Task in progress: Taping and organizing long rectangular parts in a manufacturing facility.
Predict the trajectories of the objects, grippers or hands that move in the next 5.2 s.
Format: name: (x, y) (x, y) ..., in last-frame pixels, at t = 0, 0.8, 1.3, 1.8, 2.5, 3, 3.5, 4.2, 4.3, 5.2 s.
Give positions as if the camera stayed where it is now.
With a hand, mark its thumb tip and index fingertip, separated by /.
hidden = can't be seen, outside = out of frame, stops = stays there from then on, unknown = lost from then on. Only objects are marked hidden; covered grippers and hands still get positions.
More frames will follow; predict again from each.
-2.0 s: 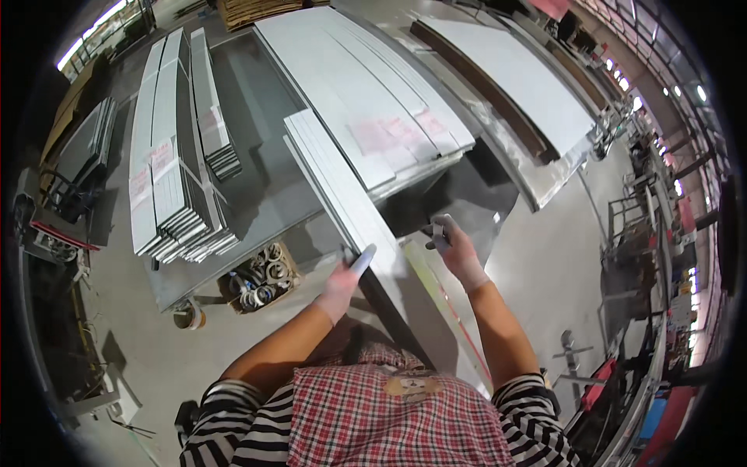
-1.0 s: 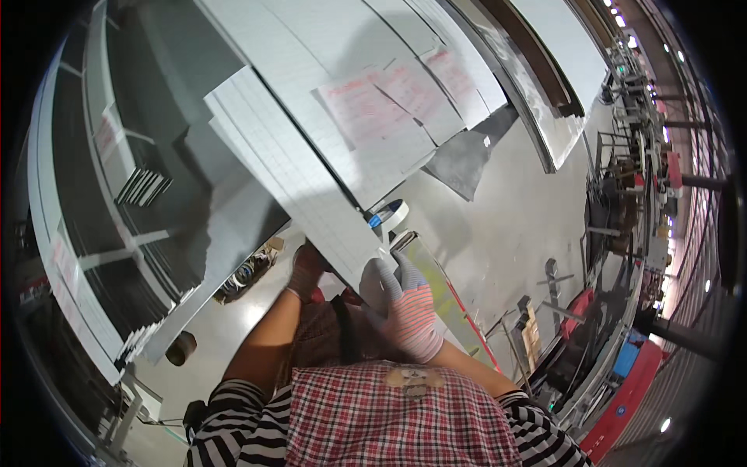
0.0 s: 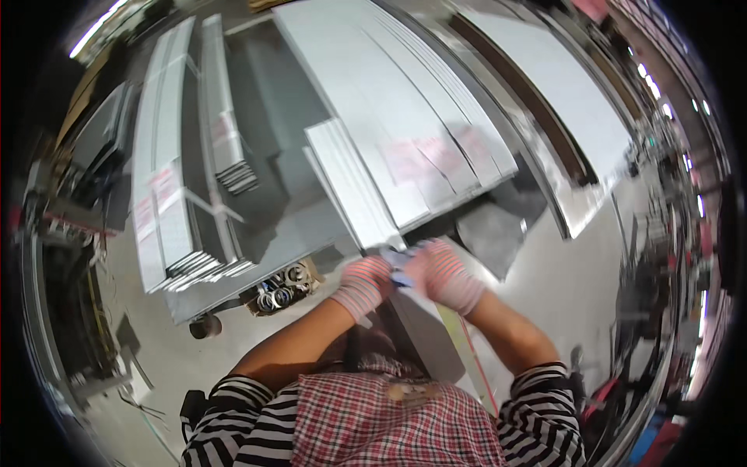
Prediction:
bundle of long white strips: (379, 239) (406, 268) (422, 321) (423, 339) (411, 303) (416, 303) (436, 343) (431, 331) (433, 331) (465, 424)
roll of clear tape: (403, 257) (440, 288) (439, 285) (418, 292) (421, 262) (372, 263) (417, 262) (420, 258) (420, 253) hidden
left hand: (395, 280)/(388, 262) (410, 307)/(401, 286) (411, 292)/(408, 290) (408, 324)/(398, 313) (374, 301)/(371, 294) (363, 300)/(370, 299) (406, 270)/(408, 261) (437, 330)/(442, 323) (434, 331)/(439, 324) (465, 453)/(504, 442)
right hand: (409, 274)/(410, 251) (444, 287)/(440, 274) (429, 286)/(426, 284) (430, 326)/(397, 309) (397, 324)/(408, 286) (404, 319)/(413, 282) (407, 289)/(402, 263) (426, 273)/(424, 268) (426, 270)/(426, 267) outside/(457, 460)

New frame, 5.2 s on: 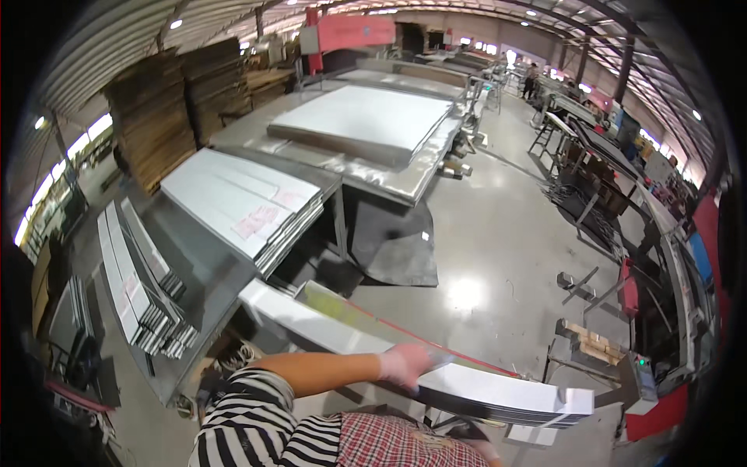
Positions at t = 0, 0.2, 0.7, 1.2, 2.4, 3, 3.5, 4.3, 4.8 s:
bundle of long white strips: (403, 368) (448, 397) (249, 415) (263, 402) (164, 180) (182, 180) (158, 204) (143, 244) (143, 244)
roll of clear tape: hidden hidden hidden hidden hidden hidden hidden (179, 268) (400, 321)
left hand: (415, 388)/(450, 356) (386, 410)/(416, 365) (239, 398)/(254, 403) (271, 431)/(249, 383) (144, 234)/(138, 228) (173, 269)/(162, 262) (190, 285)/(171, 273) (253, 377)/(257, 377) (306, 310)/(301, 308)
right hand: (455, 436)/(460, 418) (527, 406)/(539, 389) (275, 431)/(264, 391) (327, 383)/(325, 354) (230, 239)/(224, 240) (247, 232)/(244, 223) (194, 224)/(189, 225) (179, 278)/(182, 274) (391, 312)/(399, 320)

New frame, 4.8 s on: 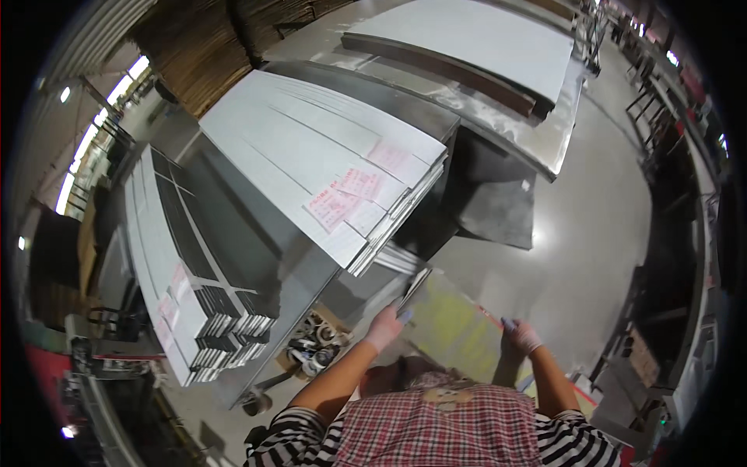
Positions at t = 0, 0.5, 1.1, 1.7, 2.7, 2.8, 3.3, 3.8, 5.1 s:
bundle of long white strips: (268, 187) (268, 187) (270, 190) (317, 224) (307, 225) (307, 225) (320, 233) (338, 239) (314, 220)
roll of clear tape: (509, 333) (468, 322) (469, 318) (470, 324) (416, 294) (414, 244) (410, 250) (410, 250) (413, 262)
left hand: (406, 315)/(397, 305) (341, 238)/(328, 211) (314, 228)/(319, 220) (383, 288)/(377, 279) (413, 322)/(414, 334) (376, 320)/(383, 334) (405, 317)/(403, 307) (408, 287)/(416, 287) (411, 292)/(384, 269)
right hand: (502, 320)/(506, 327) (458, 341)/(455, 314) (393, 252)/(365, 259) (490, 337)/(481, 319) (440, 308)/(431, 297) (424, 257)/(422, 250) (410, 317)/(399, 280) (415, 316)/(403, 279) (427, 271)/(422, 268)

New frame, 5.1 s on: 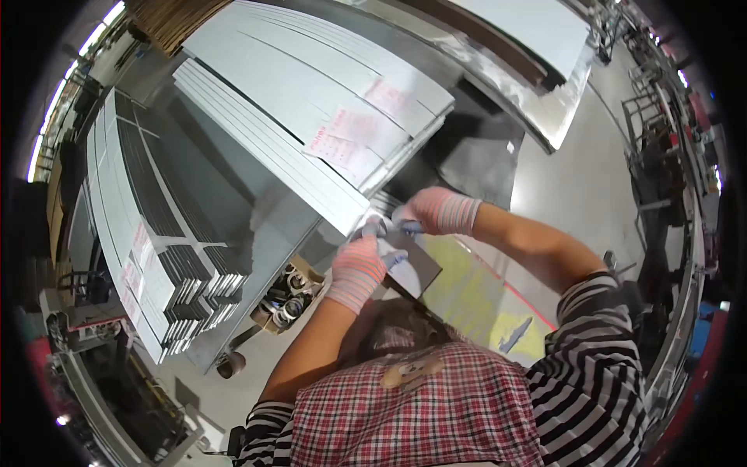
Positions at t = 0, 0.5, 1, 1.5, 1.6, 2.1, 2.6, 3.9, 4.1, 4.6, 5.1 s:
bundle of long white strips: (292, 163) (292, 169) (334, 207) (365, 214) (381, 217) (348, 219) (348, 219) (354, 207) (347, 207) (398, 233) (429, 273)
roll of clear tape: (404, 218) (401, 213) (454, 266) (430, 223) (447, 234) (389, 240) (388, 206) (401, 209) (414, 205) (455, 238) (435, 207)
left hand: (400, 252)/(370, 224) (402, 252)/(383, 232) (416, 282)/(395, 265) (376, 211)/(355, 218) (378, 230)/(359, 225) (383, 282)/(384, 278) (370, 262)/(370, 250) (395, 238)/(381, 230) (397, 238)/(381, 230) (423, 283)/(403, 263) (400, 259)/(377, 258)
right hand: (418, 230)/(413, 225) (402, 219)/(395, 215) (454, 263)/(452, 257) (433, 222)/(427, 217) (436, 237)/(429, 230) (418, 277)/(405, 275) (408, 222)/(403, 197) (401, 223)/(405, 211) (412, 212)/(410, 206) (443, 231)/(436, 227) (427, 218)/(420, 208)

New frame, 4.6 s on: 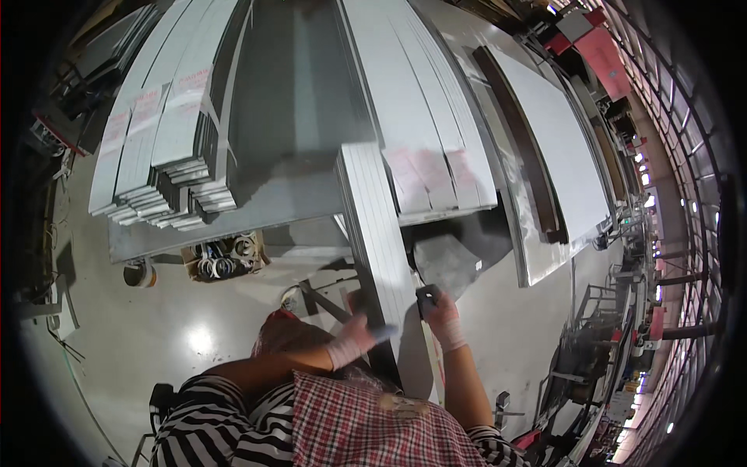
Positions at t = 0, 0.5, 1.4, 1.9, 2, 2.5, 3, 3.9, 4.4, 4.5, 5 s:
bundle of long white strips: (388, 269) (392, 316) (398, 308) (397, 298) (406, 302) (404, 346) (399, 322) (427, 404) outside outside (244, 466)
roll of clear tape: (428, 301) (424, 268) (408, 254) (344, 253) (346, 273) (397, 249) (415, 254) hidden hidden hidden hidden
left hand: (391, 321)/(379, 295) (384, 290)/(354, 277) (351, 290)/(351, 285) (362, 270)/(367, 263) (336, 277)/(342, 279) (370, 270)/(366, 258) (407, 310)/(400, 305) (414, 428)/(451, 425) (357, 453)/(405, 430) (316, 438)/(347, 400) (254, 441)/(254, 389)
right hand: (421, 290)/(417, 283) (412, 272)/(411, 261) (402, 300)/(424, 266) (372, 311)/(388, 276) (378, 311)/(394, 276) (401, 285)/(415, 256) (404, 267)/(402, 261) (399, 464)/(398, 452) outside outside (309, 434)/(276, 409)

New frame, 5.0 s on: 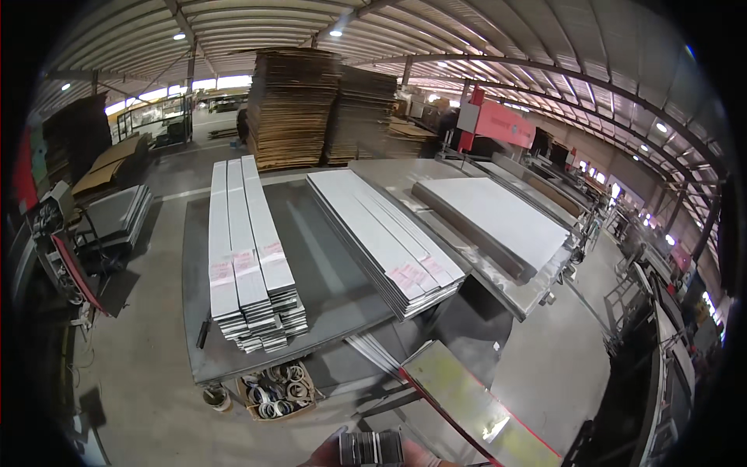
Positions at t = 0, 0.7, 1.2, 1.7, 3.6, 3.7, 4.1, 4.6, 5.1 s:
bundle of long white strips: (371, 447) (539, 416) (385, 315) (309, 240) (386, 213) stops
roll of clear tape: hidden hidden hidden (481, 365) (458, 371) stops
left hand: (368, 459)/(358, 422) (496, 428)/(529, 381) (400, 348)/(418, 315) (343, 287)/(335, 274) (400, 285)/(401, 274) (391, 283)/(397, 272) (388, 278)/(393, 275) (386, 276)/(390, 273) (409, 274)/(410, 269)

